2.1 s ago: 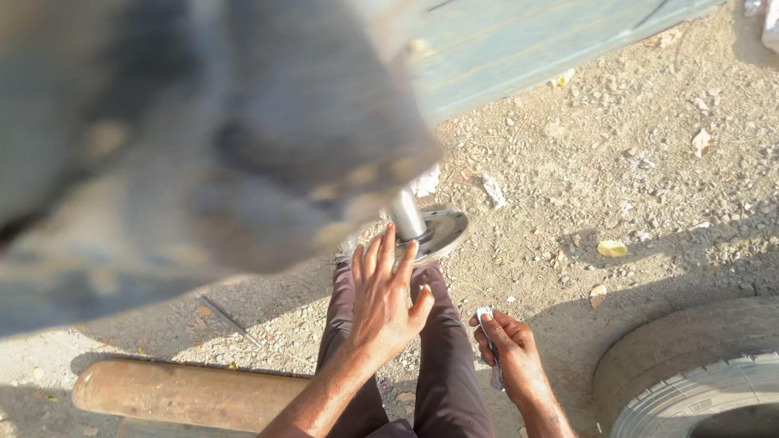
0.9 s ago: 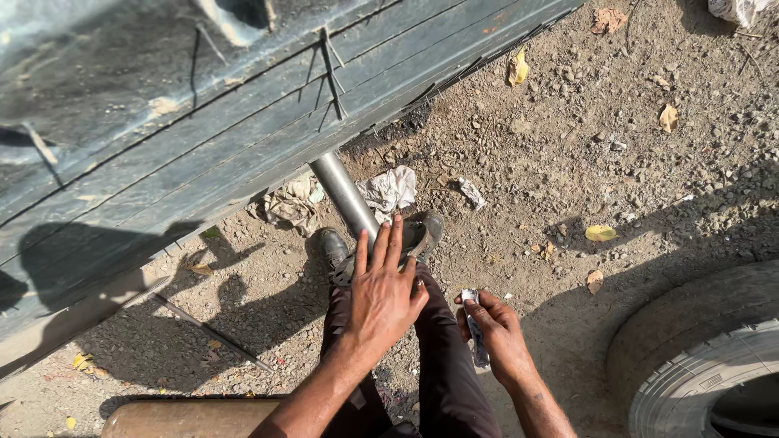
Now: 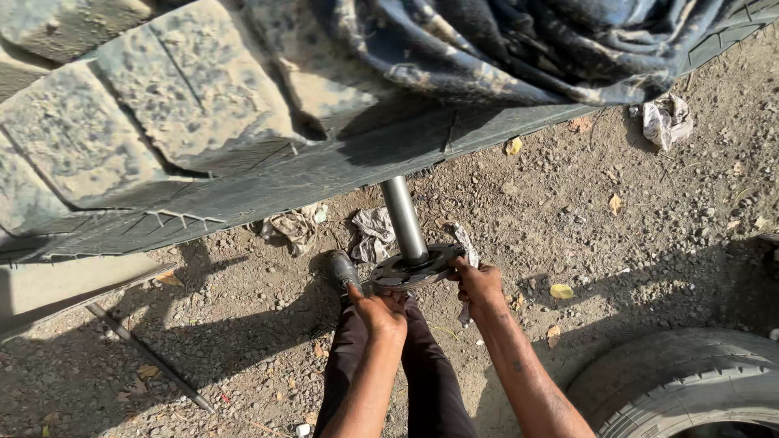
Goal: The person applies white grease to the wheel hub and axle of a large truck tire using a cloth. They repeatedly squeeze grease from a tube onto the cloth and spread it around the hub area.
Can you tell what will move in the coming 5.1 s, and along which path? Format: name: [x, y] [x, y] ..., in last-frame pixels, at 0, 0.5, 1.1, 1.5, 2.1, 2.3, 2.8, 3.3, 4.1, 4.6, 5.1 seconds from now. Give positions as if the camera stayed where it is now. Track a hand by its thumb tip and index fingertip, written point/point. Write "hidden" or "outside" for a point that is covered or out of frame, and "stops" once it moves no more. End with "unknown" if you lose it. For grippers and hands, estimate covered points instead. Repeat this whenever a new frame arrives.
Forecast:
flattened silver grease tube: [469, 286] [437, 302] [386, 330] [339, 326] [285, 384] [257, 396] [230, 428] [276, 402] [266, 385] [286, 370] [291, 384]
steel axle shaft with round flange: [411, 243] [374, 269] [329, 282] stops
left hand: [346, 284]/[371, 271] [323, 293]/[337, 289] [363, 361]/[351, 322] [321, 361]/[307, 311] outside/[219, 350] outside/[252, 345] outside/[264, 398] outside/[293, 369] outside/[233, 329] outside/[279, 350] outside/[281, 354]
right hand: [454, 261]/[454, 270] [423, 283]/[433, 291] [405, 316]/[386, 301] [321, 344]/[327, 317] [267, 405]/[268, 373] [239, 427]/[245, 389] outside/[234, 437] outside/[270, 419] [277, 425]/[272, 375] [292, 403]/[301, 360] [306, 415]/[310, 394]

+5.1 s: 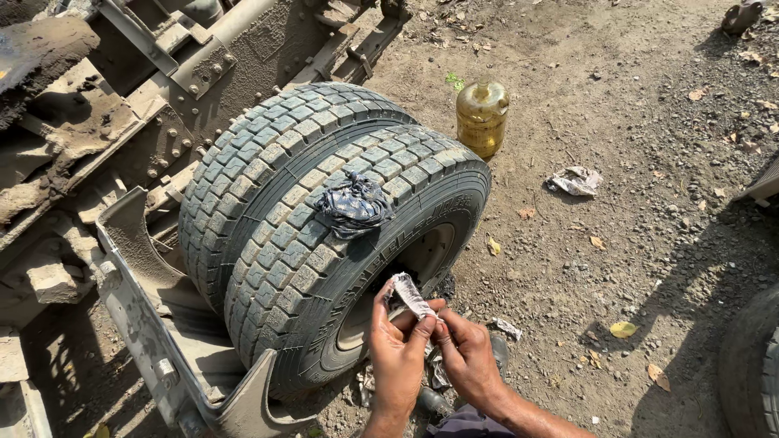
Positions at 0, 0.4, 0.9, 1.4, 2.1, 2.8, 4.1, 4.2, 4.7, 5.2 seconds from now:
flattened silver grease tube: [413, 297] [410, 295] [421, 301] [419, 304] [426, 305] [427, 310] [514, 309] [525, 304] [522, 292] [519, 282]
left hand: [428, 311]/[398, 277] [417, 303]/[384, 266] [421, 311]/[394, 271] [417, 313]/[390, 275] [416, 313]/[387, 272] [425, 320]/[410, 285] [434, 301]/[433, 290] [438, 292]/[440, 288] [463, 258]/[446, 261] [473, 241]/[452, 254]
right hand: [432, 318]/[429, 317] [417, 317]/[424, 320] [432, 323]/[425, 327] [423, 321]/[417, 323] [431, 314]/[423, 321] [433, 317]/[425, 323] [500, 294]/[493, 300] [514, 292]/[504, 294] [523, 276]/[515, 281] [512, 279]/[506, 284]

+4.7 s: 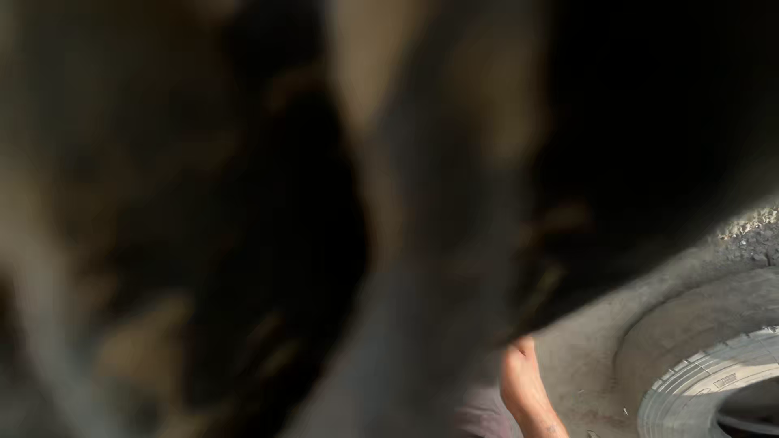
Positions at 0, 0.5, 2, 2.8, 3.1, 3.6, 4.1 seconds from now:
flattened silver grease tube: [467, 341] [482, 317] [495, 306] [474, 301] [472, 297] [454, 291] [384, 310]
left hand: [408, 277]/[399, 249] [441, 258]/[417, 238] [412, 233]/[412, 235] [465, 221]/[448, 215] [437, 243]/[423, 231] [369, 277]/[365, 249] [361, 330]/[341, 295]
right hand: [487, 321]/[473, 319] [477, 307]/[465, 307] [498, 300]/[479, 293] [476, 289]/[467, 277] [478, 284]/[468, 281] [471, 282]/[466, 277] [409, 305]/[406, 298]

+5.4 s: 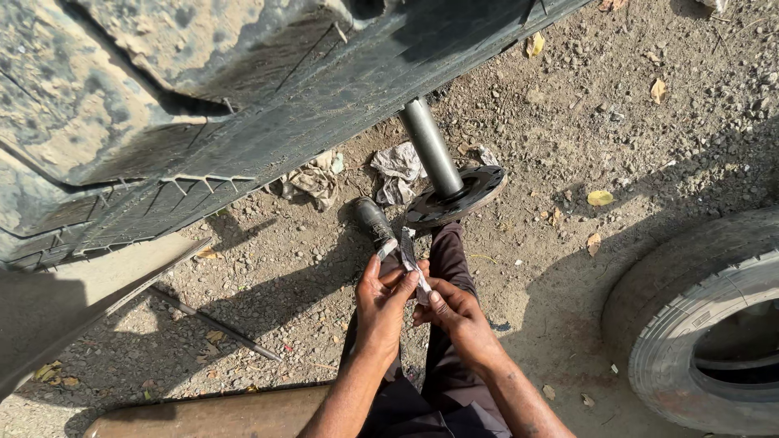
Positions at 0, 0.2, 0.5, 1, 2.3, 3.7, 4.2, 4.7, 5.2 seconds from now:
flattened silver grease tube: [414, 268] [414, 261] [422, 248] [428, 255] [416, 246] [426, 254] [425, 248] [510, 263] [518, 266]
left hand: [416, 273]/[397, 243] [420, 270]/[401, 241] [429, 278]/[420, 251] [429, 280]/[409, 252] [424, 266]/[391, 230] [430, 274]/[416, 239] [436, 279]/[439, 260] [463, 213]/[462, 200] [447, 218]/[462, 197]
right hand: [432, 291]/[412, 287] [431, 282]/[412, 289] [428, 280]/[411, 276] [426, 280]/[415, 280] [434, 272]/[423, 267] [446, 269]/[437, 275] [452, 273]/[445, 276] [523, 292]/[506, 274] [534, 291]/[515, 277]

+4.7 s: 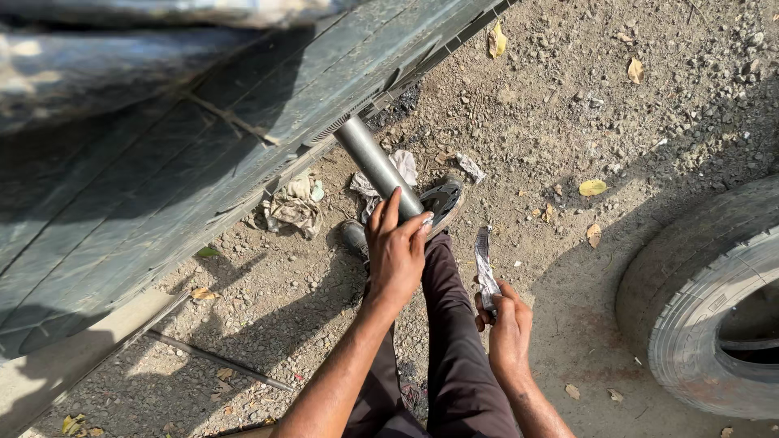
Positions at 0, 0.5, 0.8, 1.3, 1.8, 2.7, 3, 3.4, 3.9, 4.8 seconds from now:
flattened silver grease tube: [486, 273] [498, 273] [507, 271] [507, 267] [504, 267] [444, 284] [402, 317] [359, 333] [334, 353] [338, 349]
left hand: [427, 230]/[425, 217] [415, 235]/[428, 212] [412, 247]/[402, 225] [444, 240]/[407, 233] [439, 238]/[413, 216] [362, 309]/[334, 286] [372, 332]/[364, 313] [351, 355]/[361, 338] [333, 373]/[337, 354] [348, 364]/[356, 365]
right hand: [500, 302]/[484, 283] [514, 298]/[497, 284] [524, 295]/[506, 282] [525, 289]/[505, 282] [523, 287]/[505, 277] [453, 305]/[440, 296] [405, 338]/[395, 330] [366, 365]/[363, 348] [346, 380]/[343, 385] [351, 382]/[363, 389]

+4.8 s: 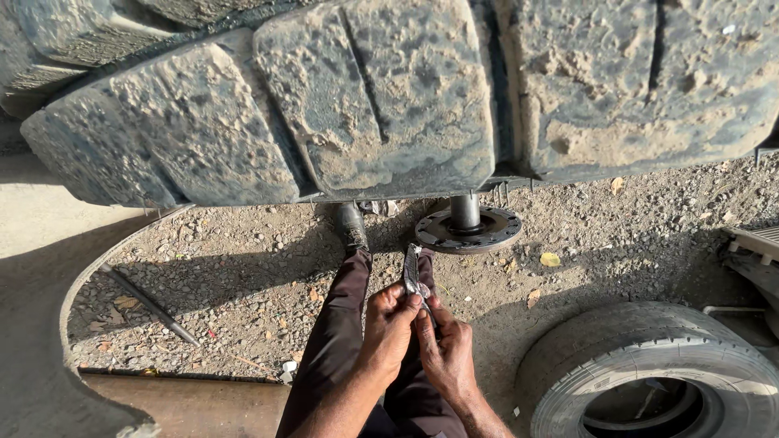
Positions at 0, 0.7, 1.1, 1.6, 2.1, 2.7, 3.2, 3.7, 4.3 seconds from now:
flattened silver grease tube: [414, 280] [417, 283] [415, 283] [408, 300] [417, 291] [418, 295] [425, 284] [428, 294] [442, 314]
left hand: [421, 295]/[429, 298] [421, 287]/[429, 288] [417, 284]/[426, 298] [410, 291]/[415, 300] [420, 283]/[429, 294] [418, 280]/[427, 296] [430, 284]/[428, 276] [435, 297]/[432, 266] [400, 248]/[422, 231]
right hand: [420, 312]/[420, 325] [422, 316]/[415, 324] [414, 326]/[413, 339] [414, 332]/[411, 344] [420, 332]/[418, 340] [418, 332]/[416, 329] [423, 301]/[419, 323] [428, 304]/[421, 327] [444, 311]/[430, 328]

